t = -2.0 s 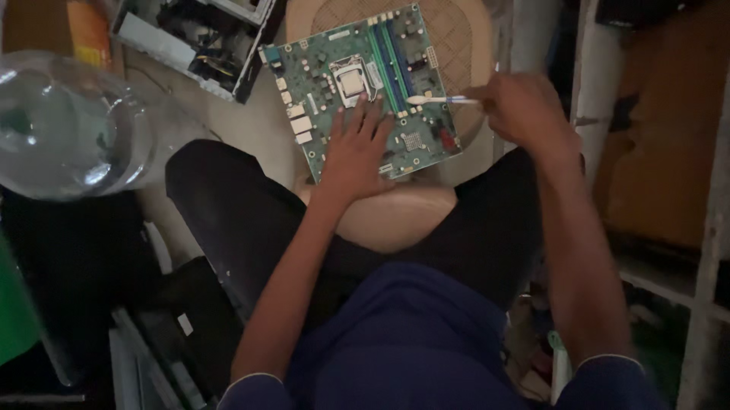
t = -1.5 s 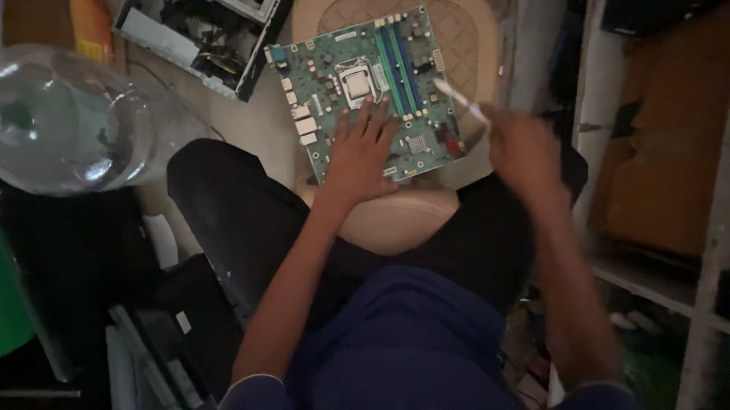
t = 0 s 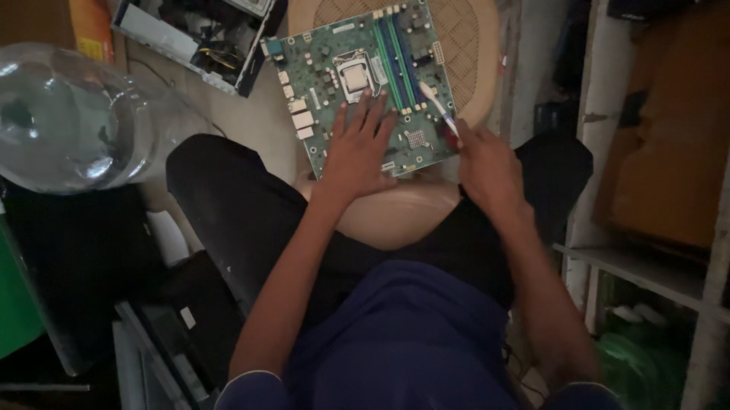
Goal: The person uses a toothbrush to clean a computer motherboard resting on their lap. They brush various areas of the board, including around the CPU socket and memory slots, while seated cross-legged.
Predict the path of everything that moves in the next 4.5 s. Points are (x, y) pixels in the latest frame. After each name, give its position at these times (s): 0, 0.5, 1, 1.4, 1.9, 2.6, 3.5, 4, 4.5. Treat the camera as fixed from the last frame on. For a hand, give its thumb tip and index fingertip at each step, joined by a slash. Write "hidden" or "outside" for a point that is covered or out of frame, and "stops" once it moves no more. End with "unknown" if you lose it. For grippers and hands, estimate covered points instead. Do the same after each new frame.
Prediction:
white toothbrush: (448, 120) (444, 85) (451, 82) (442, 102) (437, 100) (439, 93) (439, 106) (436, 106) (447, 103)
right hand: (460, 142)/(453, 118) (453, 117)/(453, 90) (461, 104)/(459, 82) (442, 132)/(446, 115) (440, 137)/(446, 109) (433, 127)/(443, 94) (438, 133)/(442, 104) (437, 131)/(439, 105) (449, 124)/(448, 98)

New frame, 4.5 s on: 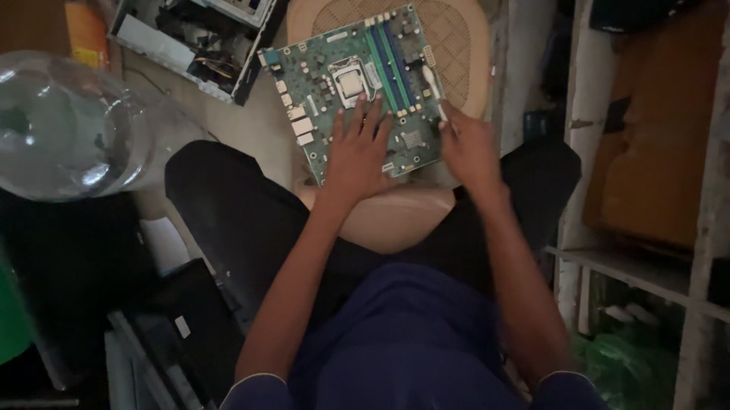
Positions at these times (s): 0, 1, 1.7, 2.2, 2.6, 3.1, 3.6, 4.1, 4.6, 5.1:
white toothbrush: (440, 107) (422, 93) (441, 121) (433, 106) (433, 104) (434, 110) (433, 116) (441, 99) (432, 107) (460, 102)
right hand: (443, 126)/(442, 102) (432, 114)/(426, 89) (449, 144)/(443, 117) (428, 128)/(434, 101) (432, 135)/(435, 108) (434, 135)/(438, 111) (437, 136)/(440, 109) (437, 128)/(439, 103) (444, 126)/(440, 102) (465, 122)/(454, 104)

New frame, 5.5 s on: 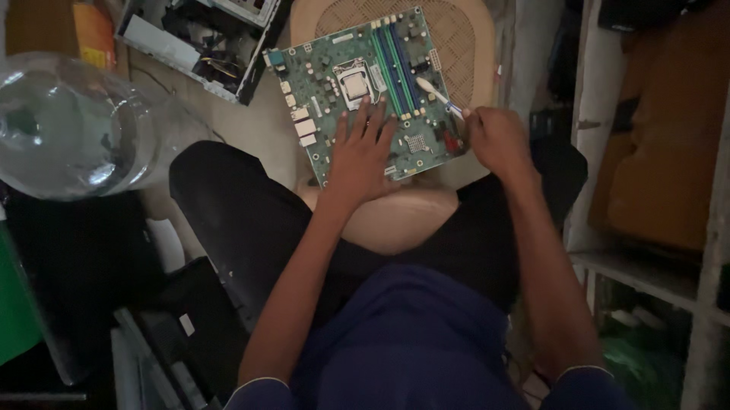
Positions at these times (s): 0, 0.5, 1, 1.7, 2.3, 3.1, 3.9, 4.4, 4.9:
green computer motherboard: (364, 99) (365, 99) (367, 101) (370, 107) (388, 118) (372, 104) (355, 80) stops
white toothbrush: (455, 109) (468, 101) (466, 101) (497, 111) (530, 131) (476, 184) (457, 180) (446, 186) (469, 157)
left hand: (403, 182)/(394, 117) (396, 184)/(394, 120) (396, 185)/(393, 120) (394, 191)/(397, 127) (363, 179)/(388, 149) (410, 167)/(413, 115) (398, 163)/(384, 99) stops
right hand: (474, 115)/(478, 122) (476, 109)/(479, 116) (468, 102)/(481, 115) (503, 109)/(512, 134) (540, 126)/(526, 157) (480, 190)/(471, 205) (463, 185)/(461, 192) (450, 191)/(452, 195) (478, 164)/(473, 176)

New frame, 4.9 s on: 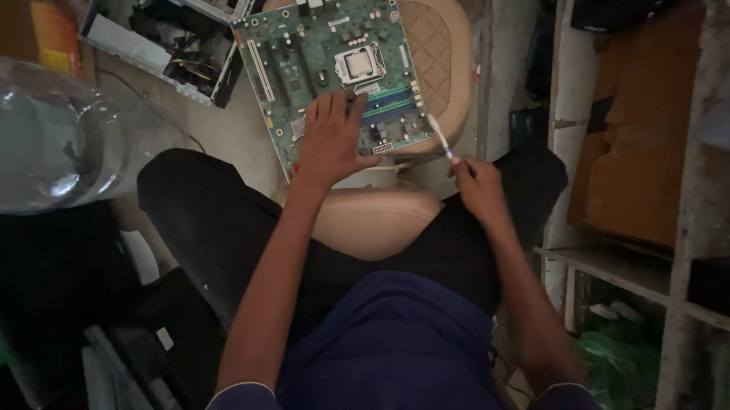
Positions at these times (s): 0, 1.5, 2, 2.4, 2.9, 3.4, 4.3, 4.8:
green computer motherboard: (331, 79) (317, 62) stops
white toothbrush: (449, 155) (379, 170) (375, 180) (378, 179) (384, 183) (379, 198) (389, 156) (389, 154)
left hand: (378, 158)/(362, 95) (347, 169)/(353, 102) (350, 166)/(354, 101) (352, 166)/(353, 100) (352, 164)/(355, 101) (350, 162)/(355, 98) stops
right hand: (458, 162)/(454, 175) (379, 172)/(374, 194) (377, 178)/(372, 196) (379, 179)/(377, 197) (384, 188)/(384, 207) (382, 206)/(381, 224) (392, 161)/(390, 179) (390, 160)/(390, 183)

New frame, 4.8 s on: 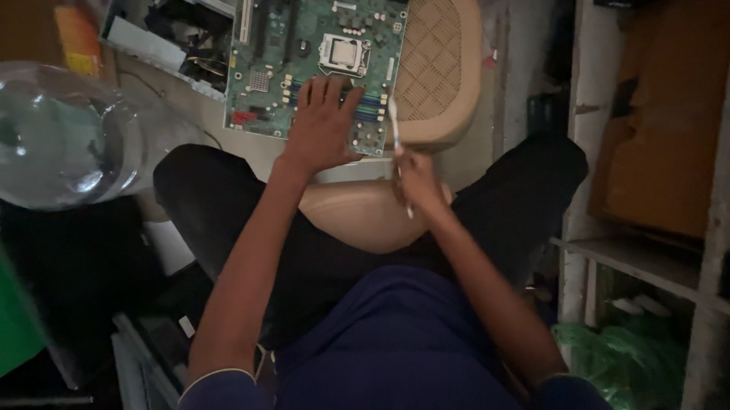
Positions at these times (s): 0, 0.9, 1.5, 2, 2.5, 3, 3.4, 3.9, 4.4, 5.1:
green computer motherboard: (317, 56) (316, 53) (316, 54) (317, 57) (319, 58) (318, 60) (322, 77) stops
white toothbrush: (398, 147) (396, 139) (395, 165) (407, 144) (438, 120) (458, 103) (457, 161) (431, 174) (419, 176) (418, 167)
left hand: (359, 151)/(360, 89) (361, 151)/(360, 88) (362, 152)/(360, 87) (364, 151)/(359, 91) (362, 155)/(361, 93) (362, 159)/(360, 94) (406, 137)/(379, 79) (380, 151)/(372, 84) (398, 146)/(364, 83) (399, 148)/(364, 84)
right hand: (399, 154)/(399, 177) (396, 145)/(394, 166) (396, 166)/(396, 185) (413, 150)/(413, 170) (450, 121)/(453, 131) (466, 107)/(474, 126) (461, 167)/(451, 186) (433, 179)/(427, 197) (424, 185)/(419, 196) (421, 174)/(422, 179)

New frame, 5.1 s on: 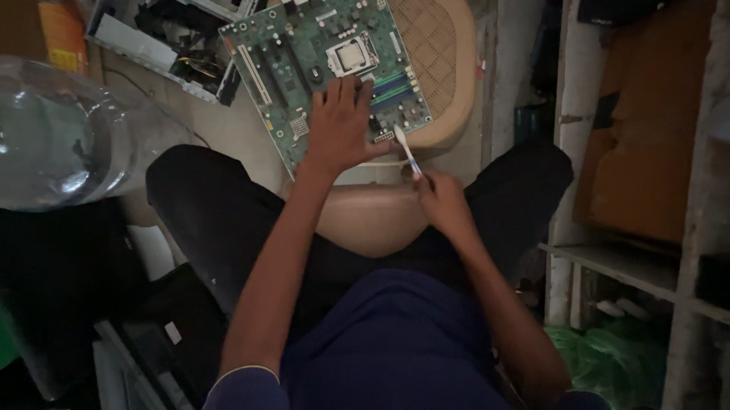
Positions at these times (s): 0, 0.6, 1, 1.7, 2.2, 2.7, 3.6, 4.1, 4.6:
white toothbrush: (415, 169) (412, 157) (426, 174) (420, 154) (406, 143) (403, 140) (407, 151) (405, 147) (434, 142)
right hand: (419, 176)/(419, 181) (414, 163)/(415, 166) (428, 176)/(429, 192) (423, 157)/(423, 168) (408, 147)/(409, 149) (407, 147)/(410, 154) (407, 157)/(408, 171) (401, 151)/(406, 172) (441, 137)/(446, 144)

